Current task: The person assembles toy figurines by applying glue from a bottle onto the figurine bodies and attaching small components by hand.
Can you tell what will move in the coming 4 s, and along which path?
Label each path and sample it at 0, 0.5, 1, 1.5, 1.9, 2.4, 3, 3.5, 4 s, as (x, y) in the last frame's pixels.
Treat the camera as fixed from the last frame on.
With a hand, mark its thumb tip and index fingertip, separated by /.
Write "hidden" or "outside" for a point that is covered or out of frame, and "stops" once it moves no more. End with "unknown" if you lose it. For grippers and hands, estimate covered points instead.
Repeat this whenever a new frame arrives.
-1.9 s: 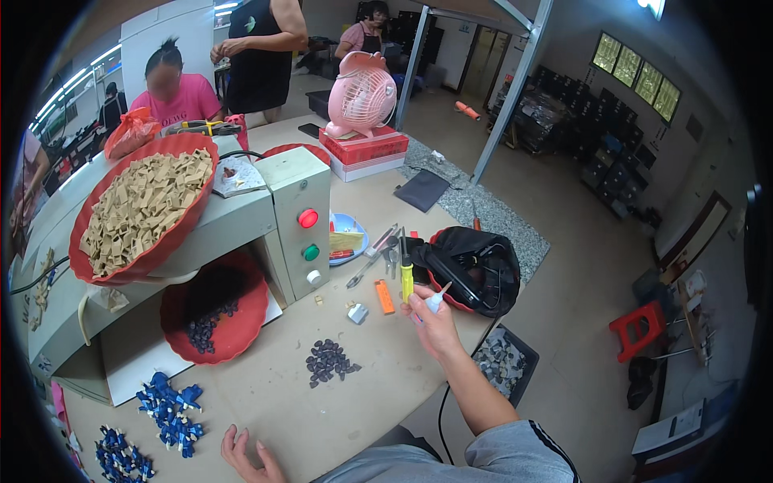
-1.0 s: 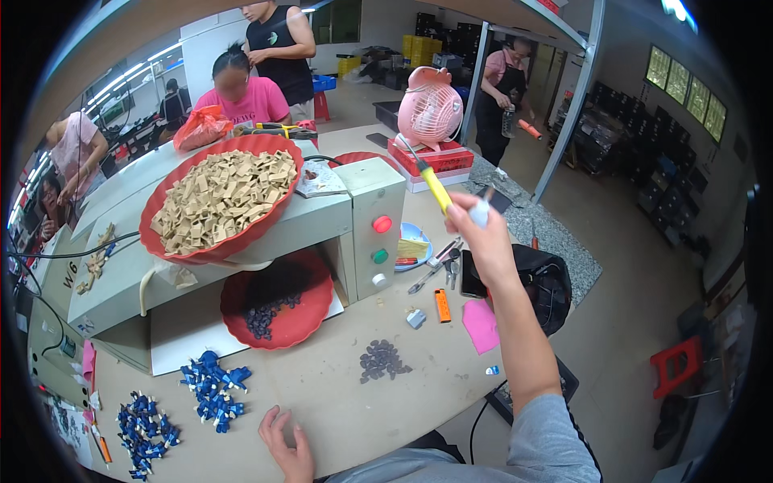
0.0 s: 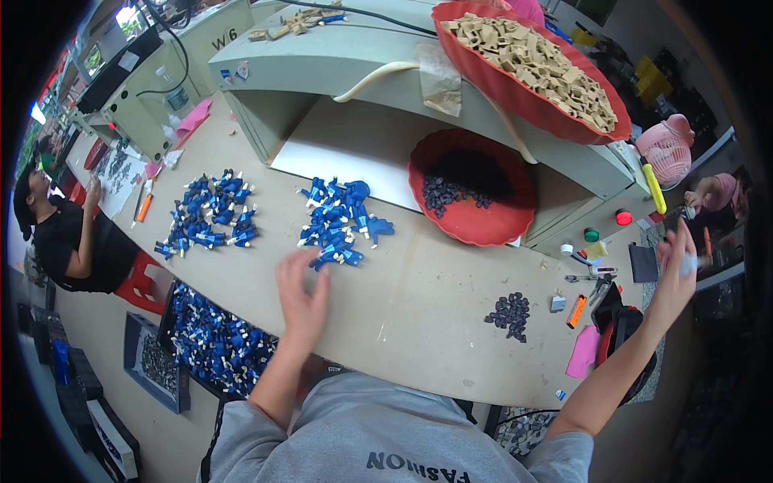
white glue bottle: (688, 262) (481, 336) (492, 317) (471, 329) (460, 330) stops
blue toy figurine: hidden (317, 255) (416, 294) stops
left hand: (328, 272)/(322, 257) (330, 260)/(323, 246) (414, 301)/(412, 281) (410, 304)/(407, 287) (409, 304)/(406, 287) unknown
right hand: (679, 235)/(675, 222) (466, 330)/(479, 315) (479, 321)/(493, 307) (445, 336)/(474, 318) (434, 340)/(464, 318) (431, 339)/(462, 317) (432, 337)/(462, 317) (431, 339)/(461, 320) (441, 336)/(468, 319)

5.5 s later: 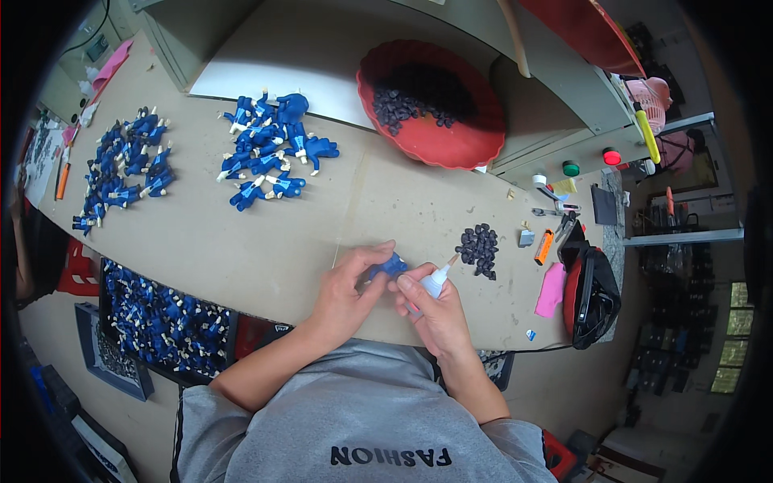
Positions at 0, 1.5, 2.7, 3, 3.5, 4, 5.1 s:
white glue bottle: (432, 284) (453, 268) (441, 250) (446, 270) (445, 276) (433, 278) (433, 278)
blue toy figurine: (390, 267) (374, 256) (367, 243) stops
left hand: (380, 274)/(385, 255) (374, 265)/(373, 245) (371, 256)/(373, 231) (369, 256)/(368, 231) stops
right hand: (404, 278)/(404, 278) (424, 249)/(424, 231) (421, 241)/(431, 227) (417, 276)/(430, 257) (429, 282)/(444, 266) (406, 286)/(437, 264) (407, 285)/(438, 266)

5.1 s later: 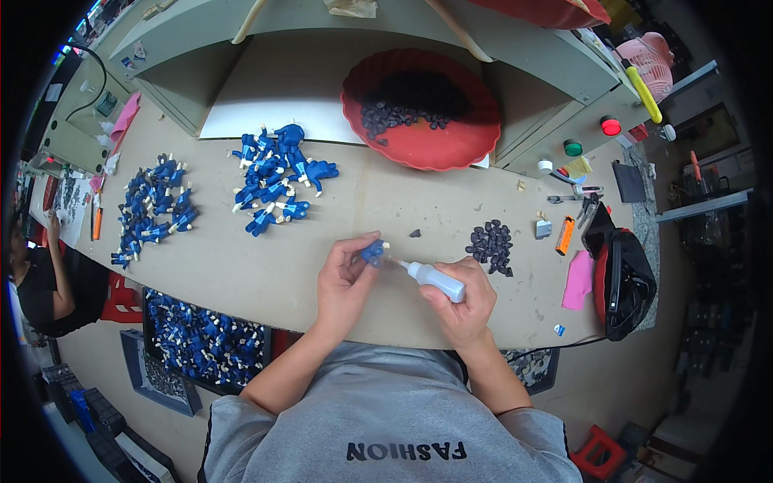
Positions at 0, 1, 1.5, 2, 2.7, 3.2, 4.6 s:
white glue bottle: (436, 281) (527, 296) (576, 299) (562, 255) (303, 246) (119, 171) (435, 285)
blue toy figurine: (373, 252) (379, 256) (418, 290) (395, 277) (152, 247) (162, 239) (388, 295)
crumpled white tissue: hidden hidden hidden hidden (101, 175) (101, 175) (404, 274)
left hand: (377, 262)/(369, 241) (370, 263)/(379, 237) (412, 288)/(425, 273) (387, 271)/(403, 260) (146, 255)/(149, 236) (154, 245)/(159, 232) (386, 283)/(391, 278)
right hand: (411, 290)/(439, 269) (505, 287)/(518, 279) (573, 293)/(587, 282) (557, 245)/(563, 236) (267, 247)/(259, 237) (115, 180)/(116, 170) (401, 284)/(403, 271)

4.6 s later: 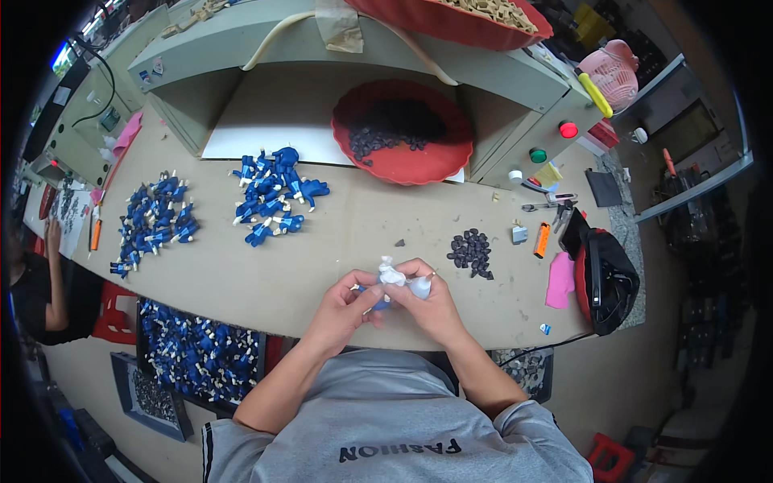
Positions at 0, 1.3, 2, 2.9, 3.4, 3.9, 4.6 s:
white glue bottle: (419, 286) (417, 285) (400, 292) (404, 292) (409, 291) (404, 286) (405, 283)
blue toy figurine: (377, 299) (368, 297) (364, 308) (365, 314) (367, 313) stops
crumpled white tissue: (390, 273) (389, 280) (375, 283) (378, 291) stops
left hand: (374, 288)/(379, 284) (357, 291)/(367, 293) (364, 295)/(374, 290) (369, 296)/(374, 300) stops
right hand: (388, 286)/(389, 275) (389, 283)/(385, 276) (373, 297)/(377, 285) (377, 302)/(383, 283) (380, 302)/(383, 281) (378, 296)/(384, 275) (379, 296)/(383, 272)

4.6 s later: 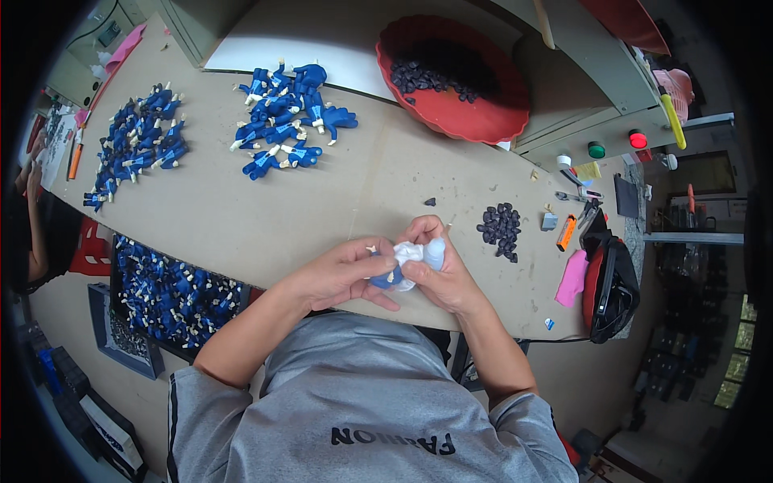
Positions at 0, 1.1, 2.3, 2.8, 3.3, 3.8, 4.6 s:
white glue bottle: (434, 252) (460, 245) (495, 239) (479, 241) (441, 258) (448, 255) (434, 262)
blue toy figurine: (386, 277) (354, 227) (265, 217) (264, 213) (209, 99) (246, 50) (242, 50)
crumpled white tissue: (408, 256) (430, 234) (457, 199) stops
left hand: (391, 259)/(397, 263) (354, 235)/(361, 214) (224, 193)/(268, 201) (231, 194)/(268, 193) (216, 97)/(217, 86) (245, 39)/(234, 32) (241, 54)/(223, 39)
right hand: (402, 262)/(409, 234) (429, 237)/(438, 219) (473, 218)/(492, 193) (459, 220)/(475, 194) (416, 253)/(420, 230) (417, 249)/(420, 232) (404, 261)/(413, 237)

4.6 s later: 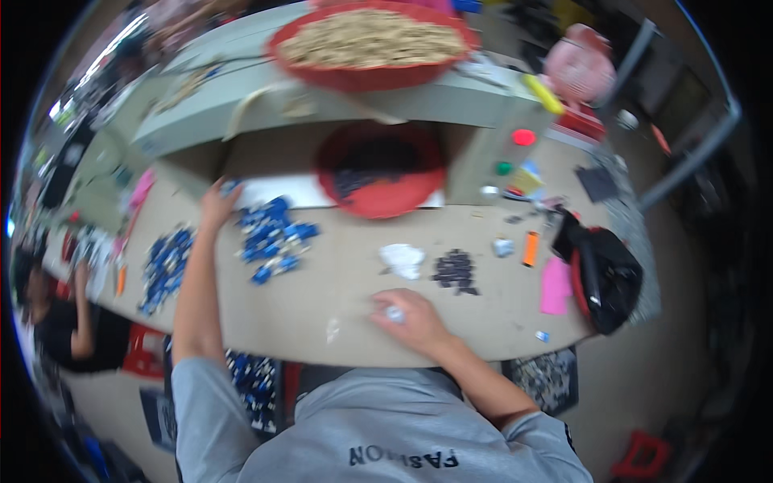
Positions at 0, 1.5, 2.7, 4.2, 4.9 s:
white glue bottle: (395, 314) (410, 303) stops
blue toy figurine: (230, 187) (343, 306) (320, 326) (320, 331) (316, 333)
left hand: (229, 192)/(213, 181) (354, 312)/(345, 296) (327, 335)/(316, 315) stops
right hand: (371, 319)/(375, 300) (584, 206)/(587, 203) (341, 317)/(338, 311) (331, 317)/(330, 315) (331, 317)/(330, 315)

